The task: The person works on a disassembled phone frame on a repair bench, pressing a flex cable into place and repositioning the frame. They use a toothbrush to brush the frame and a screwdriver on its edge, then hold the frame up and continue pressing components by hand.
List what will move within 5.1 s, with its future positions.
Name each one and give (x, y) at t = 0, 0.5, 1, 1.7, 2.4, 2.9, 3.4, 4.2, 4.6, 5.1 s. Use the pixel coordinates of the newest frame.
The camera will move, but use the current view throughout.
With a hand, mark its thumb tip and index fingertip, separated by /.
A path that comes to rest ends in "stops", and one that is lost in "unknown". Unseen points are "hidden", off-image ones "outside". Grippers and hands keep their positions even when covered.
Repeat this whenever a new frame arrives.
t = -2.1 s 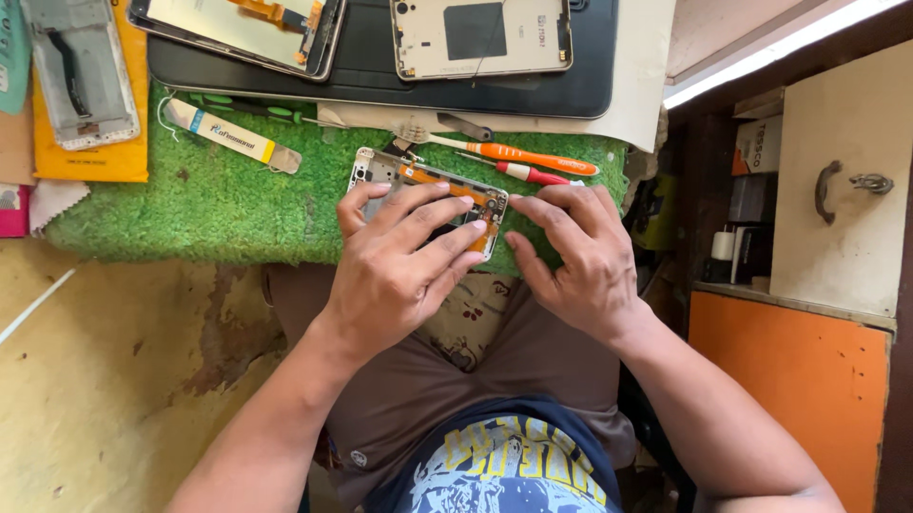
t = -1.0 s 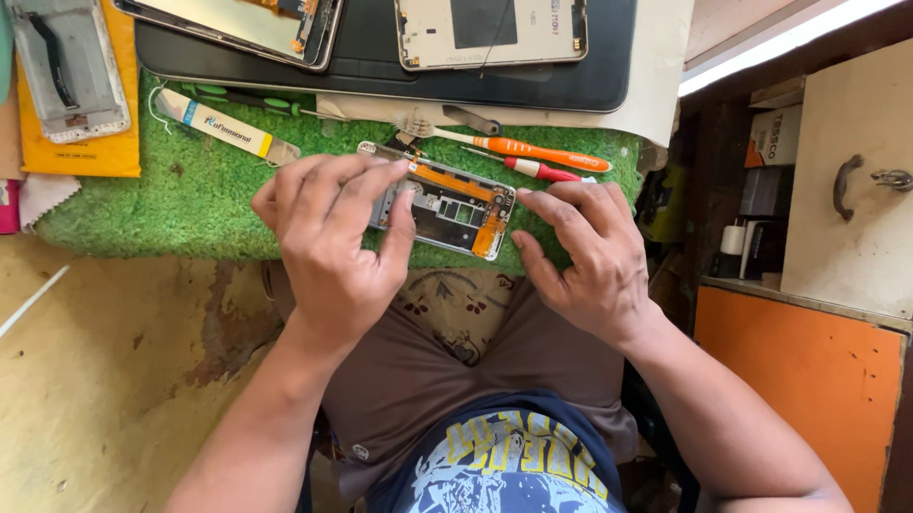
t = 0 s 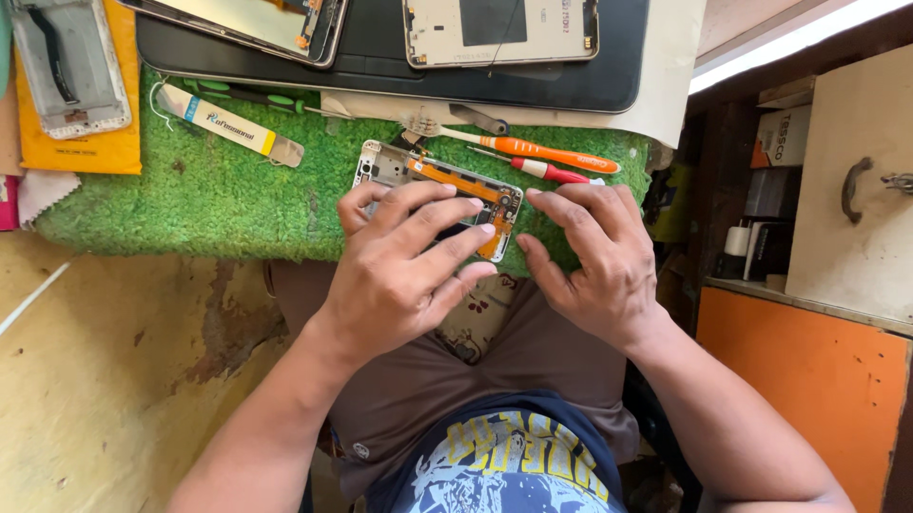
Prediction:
left hand: (488, 273)/(486, 233) (491, 267)/(499, 235) (493, 268)/(502, 235) (483, 272)/(501, 237) (481, 260)/(500, 222) (485, 261)/(504, 218) (485, 259)/(501, 214) (469, 269)/(501, 230) (478, 283)/(505, 244) (462, 271)/(476, 240)
right hand: (525, 238)/(534, 191) (526, 235)/(534, 194) (528, 236)/(532, 193) (526, 236)/(531, 194) (525, 236)/(531, 193) (527, 236)/(529, 204) (527, 252)/(506, 223) (528, 251)/(508, 222) (527, 246)/(510, 222) (526, 240)/(521, 217)

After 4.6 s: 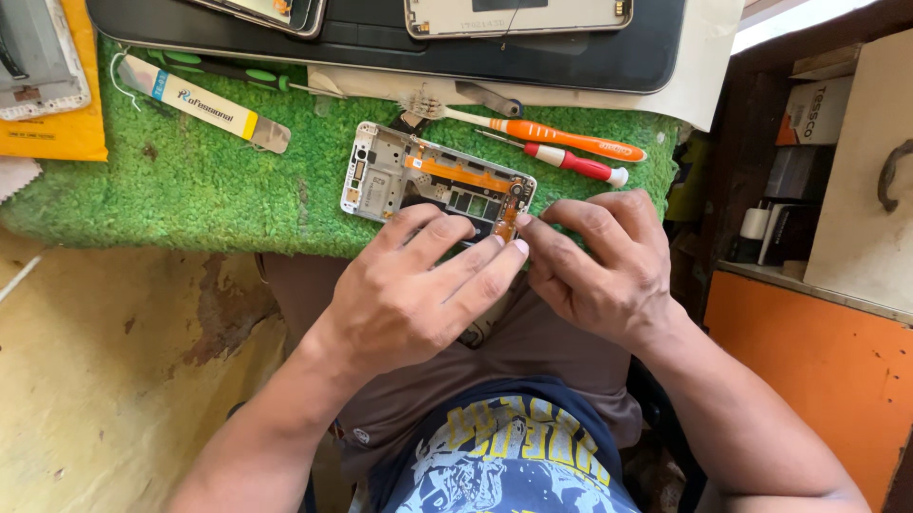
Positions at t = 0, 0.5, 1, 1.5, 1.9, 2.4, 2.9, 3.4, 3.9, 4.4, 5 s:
white phone frame with orange flex cable: (438, 188) (438, 189) (444, 191) (464, 216) (498, 184) (474, 200) (482, 208) (483, 208) (460, 198) (466, 196) (481, 187)
left hand: (486, 287)/(517, 245) (468, 272)/(485, 238) (470, 281)/(480, 256) (483, 321)/(488, 315) (477, 318)/(425, 230) (507, 311)/(513, 283) (513, 316)/(516, 286) (510, 306)/(514, 288) (497, 292)/(499, 274) (497, 304)/(507, 292) (487, 305)/(496, 297)
right hand: (539, 242)/(523, 218) (539, 236)/(535, 213) (547, 241)/(554, 205) (561, 260)/(561, 200) (580, 267)/(595, 200) (554, 287)/(570, 228) (540, 286)/(565, 233) (540, 286)/(552, 238) (552, 271)/(538, 225) (558, 268)/(541, 225) (568, 264)/(557, 217)

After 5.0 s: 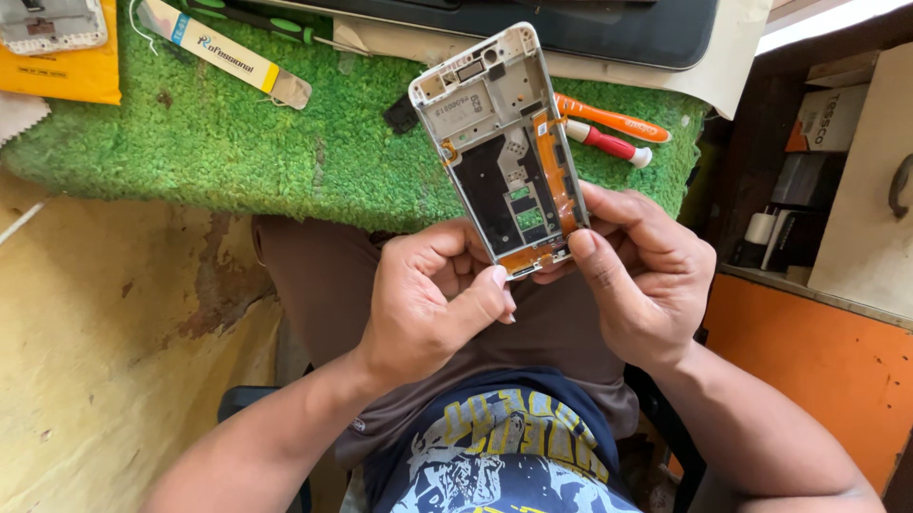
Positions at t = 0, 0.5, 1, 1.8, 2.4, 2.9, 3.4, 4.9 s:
white phone frame with orange flex cable: (502, 154) (494, 162) (463, 167) (428, 221) (427, 240) (427, 248) (426, 250) (412, 206)
left hand: (501, 275)/(510, 268) (503, 276)/(518, 251) (513, 272)/(527, 252) (516, 285)/(522, 260) (521, 298)/(529, 274) (511, 311)/(531, 284) (520, 317)/(536, 279) (500, 272)/(499, 248)
right hand: (585, 237)/(577, 188) (570, 247)/(572, 201) (575, 249)/(552, 216) (552, 276)/(525, 241) (559, 281)/(528, 256) (561, 278)/(533, 247) (562, 276)/(535, 247) (605, 170)/(622, 145)

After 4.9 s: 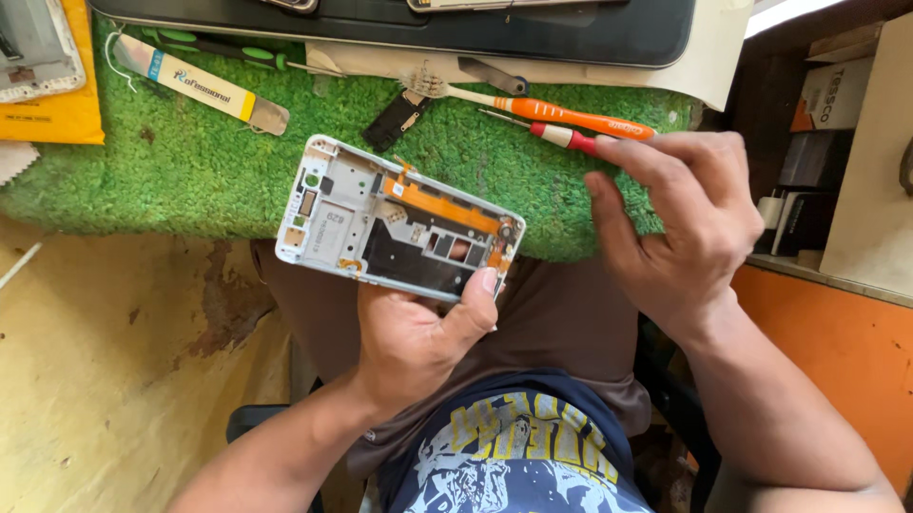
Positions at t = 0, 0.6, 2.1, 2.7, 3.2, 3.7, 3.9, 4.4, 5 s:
white phone frame with orange flex cable: (399, 224) (404, 194) (415, 162) (411, 161) (412, 162) (414, 163) stops
small flat metal pry tool: (494, 76) (494, 76) (502, 224) (492, 210) stops
left hand: (493, 284)/(490, 260) (486, 260)/(480, 237) (477, 245)/(477, 247) (476, 238)/(472, 238) (478, 239)/(474, 230) (477, 238)/(471, 230) (477, 238)/(471, 230) (480, 242)/(467, 242) (481, 240)/(469, 243)
right hand: (593, 175)/(608, 149) (508, 175)/(501, 102) (526, 220)/(520, 207) (515, 213)/(514, 198) (514, 215)/(515, 200) (511, 218)/(513, 202) (510, 217)/(512, 202) (519, 223)/(506, 202) (509, 217)/(510, 199)

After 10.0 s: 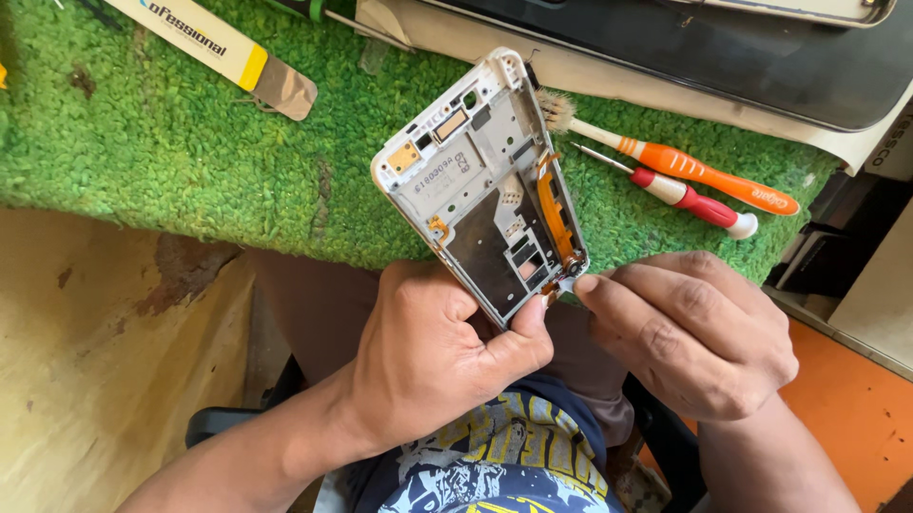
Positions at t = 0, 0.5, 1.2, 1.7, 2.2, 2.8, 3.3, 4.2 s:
left hand: (544, 313)/(531, 301) (545, 313)/(530, 307) (546, 311)/(529, 308) (542, 310)/(526, 313) (545, 311)/(525, 314) (543, 312)/(528, 305) (546, 311)/(529, 308) (543, 308)/(550, 289)

